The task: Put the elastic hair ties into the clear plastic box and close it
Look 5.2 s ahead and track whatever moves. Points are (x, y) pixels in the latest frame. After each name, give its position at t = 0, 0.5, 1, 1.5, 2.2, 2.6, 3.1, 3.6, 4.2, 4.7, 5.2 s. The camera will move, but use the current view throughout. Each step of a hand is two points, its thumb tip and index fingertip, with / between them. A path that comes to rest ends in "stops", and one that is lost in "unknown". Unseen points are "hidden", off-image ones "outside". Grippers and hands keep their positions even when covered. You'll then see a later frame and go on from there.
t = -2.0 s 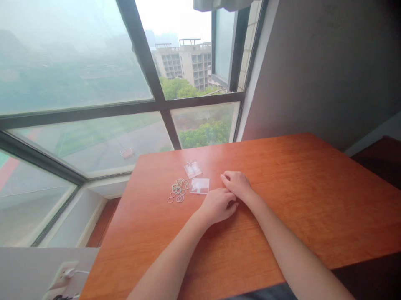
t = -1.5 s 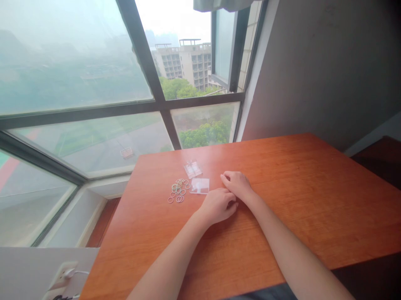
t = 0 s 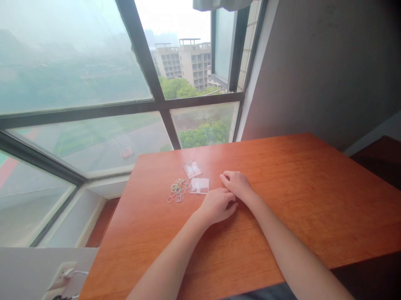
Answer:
clear plastic box: (192, 170) (192, 170) (196, 171) (216, 179) (221, 179) (220, 174) stops
clear plastic lid: (199, 186) (199, 186) (202, 188) (217, 198) (227, 202) (227, 202) (229, 204) (241, 184) (237, 175) stops
bunch of pastel hair ties: (179, 190) (179, 190) (185, 192) (194, 193) (207, 195) (207, 200) (207, 199) (208, 200) (213, 208) (213, 203) (218, 202)
left hand: (234, 205)/(233, 207) (183, 168)/(184, 170) (190, 172)/(192, 170) (211, 176)/(213, 173) (206, 180)/(212, 178) (205, 186)/(213, 186) (189, 213)/(190, 201) (201, 193)/(207, 186) (205, 202)/(208, 198) (207, 209)/(215, 203) (210, 200)/(215, 195)
right hand: (222, 175)/(225, 182) (222, 176)/(225, 183) (222, 176)/(224, 182) (223, 175)/(222, 173) (230, 179)/(228, 169) (228, 172)/(228, 166) (234, 193)/(232, 193) (247, 173)/(243, 173) (233, 167)/(230, 164) (218, 200)/(213, 201) (227, 202)/(220, 200)

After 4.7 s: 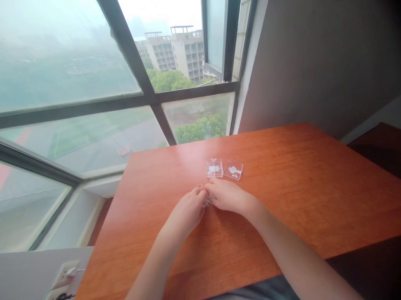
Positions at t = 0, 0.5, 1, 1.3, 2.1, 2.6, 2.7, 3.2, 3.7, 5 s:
clear plastic box: (215, 168) (215, 168) (215, 168) (214, 168) (205, 179) stops
clear plastic lid: (234, 171) (234, 171) (234, 171) (233, 171) (233, 171) (224, 168) stops
left hand: (203, 205)/(211, 199) (205, 196)/(211, 190) (195, 171)/(198, 171) (201, 188)/(205, 191) (194, 187)/(199, 185) (203, 199)/(206, 196) (203, 211)/(208, 196) (205, 210)/(210, 200) (205, 201)/(208, 200) (197, 178)/(199, 178)
right hand: (214, 196)/(209, 197) (223, 197)/(216, 196) (223, 176)/(218, 177) (222, 167)/(220, 165) (238, 167)/(240, 166) (221, 173)/(219, 172) (218, 178)/(214, 179) (218, 183)/(216, 185) (221, 188)/(216, 190) (225, 198)/(223, 203)

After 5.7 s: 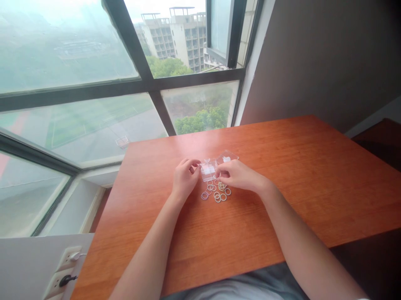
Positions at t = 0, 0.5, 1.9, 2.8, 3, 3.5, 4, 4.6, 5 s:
left hand: (199, 167)/(201, 165) (199, 168)/(201, 165) (194, 175)/(204, 164) (197, 174)/(201, 170) (204, 181)/(206, 182) (215, 201)/(219, 201) (217, 199)/(218, 202) (204, 178)/(206, 180) (201, 166)/(203, 166)
right hand: (224, 178)/(219, 181) (211, 167)/(209, 167) (214, 163)/(212, 162) (228, 183)/(227, 185) (230, 183)/(229, 186) (231, 183)/(228, 186) (226, 190)/(226, 191) stops

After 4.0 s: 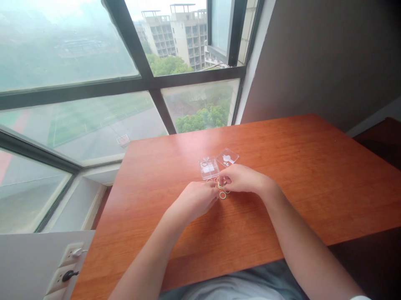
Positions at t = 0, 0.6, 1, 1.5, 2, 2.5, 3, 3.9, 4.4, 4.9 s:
left hand: (216, 197)/(218, 200) (204, 176)/(206, 179) (201, 164)/(202, 165) (197, 168)/(198, 170) (197, 170)/(198, 172) (210, 185)/(213, 188) (222, 194)/(221, 198) (203, 163)/(203, 164) (197, 166)/(198, 168) (200, 170)/(202, 170)
right hand: (225, 188)/(226, 189) (228, 185)/(225, 189) (228, 187)/(224, 189) (228, 177)/(223, 180) (207, 162)/(206, 162) (221, 162)/(218, 163) (222, 162)/(219, 164) (225, 169)/(221, 172) (232, 188)/(232, 194) (228, 192)/(226, 195)

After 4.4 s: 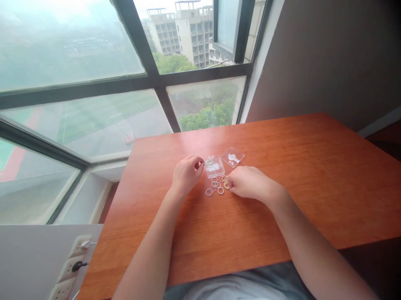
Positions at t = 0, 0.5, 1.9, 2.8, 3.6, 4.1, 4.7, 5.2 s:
left hand: (202, 164)/(203, 166) (205, 168)/(207, 168) (206, 179)/(209, 183) (209, 177)/(212, 179) (202, 162)/(204, 163) (202, 172)/(204, 174) (201, 175)/(203, 179) (202, 175)/(205, 177)
right hand: (237, 187)/(237, 193) (232, 191)/(231, 194) (220, 161)/(219, 162) (224, 160)/(222, 161) (226, 160)/(224, 161) (231, 174)/(230, 177) (235, 179)/(228, 184) (238, 185)/(238, 187)

